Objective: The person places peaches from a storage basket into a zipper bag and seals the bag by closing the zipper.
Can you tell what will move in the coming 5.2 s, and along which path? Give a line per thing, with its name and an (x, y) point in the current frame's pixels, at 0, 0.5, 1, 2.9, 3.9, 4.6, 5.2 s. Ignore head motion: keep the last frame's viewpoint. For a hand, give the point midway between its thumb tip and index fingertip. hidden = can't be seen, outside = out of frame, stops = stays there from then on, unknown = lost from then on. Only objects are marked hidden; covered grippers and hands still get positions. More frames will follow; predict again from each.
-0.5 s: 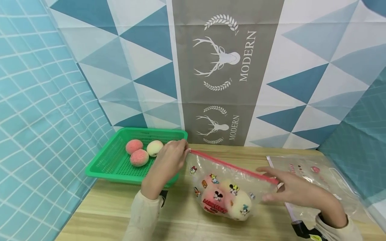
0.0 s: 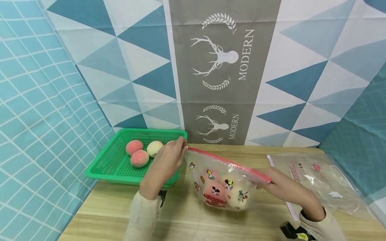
Mickey-print zipper bag of peaches with red zipper: (224, 183) (220, 169) (227, 151) (227, 150) (227, 151) (226, 151) (218, 144)
clear bunny-print zipper bag with lilac zipper: (317, 184) (317, 184) (317, 184) (308, 184) (315, 164) (309, 145) (284, 145)
left hand: (183, 149) (197, 154) (224, 171) (227, 165) (231, 169) (234, 167) (231, 163)
right hand: (244, 180) (247, 158) (248, 141) (345, 195) (362, 153) (361, 143) (345, 143)

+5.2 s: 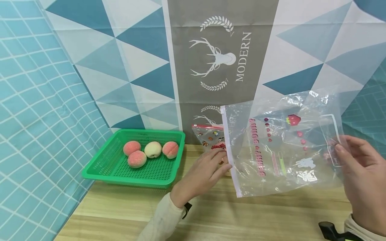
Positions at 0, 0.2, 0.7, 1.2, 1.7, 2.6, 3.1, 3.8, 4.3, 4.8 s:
clear bunny-print zipper bag with lilac zipper: (280, 144) (276, 145) (256, 161) (235, 188) (232, 187) (255, 212) (250, 197) (227, 195) (246, 193) (236, 198)
left hand: (229, 162) (224, 159) (212, 155) (211, 157) (211, 157) (230, 183) (229, 187) (201, 178) (207, 172) (202, 185)
right hand: (338, 142) (324, 148) (316, 159) (295, 155) (268, 175) (259, 198) (269, 186) (242, 152) (269, 167) (233, 169)

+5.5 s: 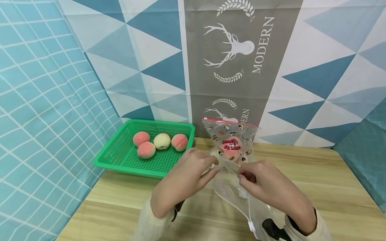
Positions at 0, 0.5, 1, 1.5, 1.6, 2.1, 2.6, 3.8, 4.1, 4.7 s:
clear bunny-print zipper bag with lilac zipper: (250, 201) (260, 200) (254, 205) (253, 204) (253, 203) (256, 204) (257, 202) (261, 201) stops
left hand: (215, 171) (196, 153) (186, 145) (169, 144) (168, 143) (171, 141) (169, 147) (143, 154) (146, 153) (145, 148)
right hand: (236, 181) (264, 187) (242, 180) (239, 177) (240, 177) (245, 179) (245, 180) (250, 179) stops

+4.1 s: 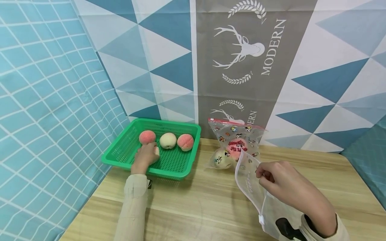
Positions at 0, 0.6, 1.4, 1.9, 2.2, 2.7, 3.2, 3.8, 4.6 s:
pink and cream peach: (153, 152) (152, 148) (155, 141) (158, 135) (160, 133) (164, 132) (168, 129) (175, 131) (188, 136)
left hand: (152, 152) (152, 146) (157, 138) (161, 132) (162, 130) (165, 129) (169, 127) (178, 129) (193, 137)

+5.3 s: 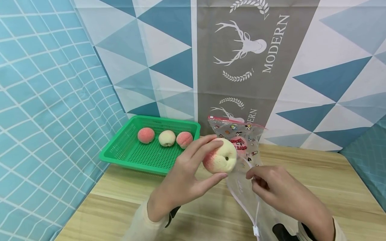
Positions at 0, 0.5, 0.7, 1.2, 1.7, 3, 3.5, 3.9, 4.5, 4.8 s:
clear bunny-print zipper bag with lilac zipper: (262, 206) (262, 207) (263, 206) (257, 197) (256, 195) (255, 193) stops
pink and cream peach: (220, 156) (231, 165) (231, 169) (228, 183) (226, 194) (271, 199) stops
left hand: (221, 161) (234, 170) (236, 174) (233, 190) (227, 198) (226, 191) (225, 170) (215, 155) (187, 138) (182, 140)
right hand: (247, 183) (248, 180) (253, 178) (257, 173) (259, 171) (265, 168) (271, 167) stops

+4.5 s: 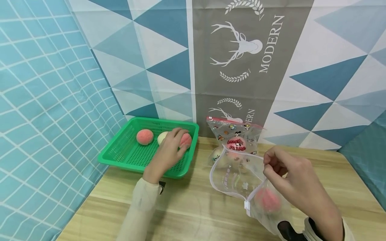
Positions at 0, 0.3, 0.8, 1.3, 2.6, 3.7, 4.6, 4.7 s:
pink peach: (185, 141) (185, 141) (185, 141) (184, 141) (182, 152) (183, 145) (181, 142) (181, 141)
left hand: (185, 139) (181, 141) (182, 148) (180, 149) (180, 154) (181, 146) (179, 142) (179, 141)

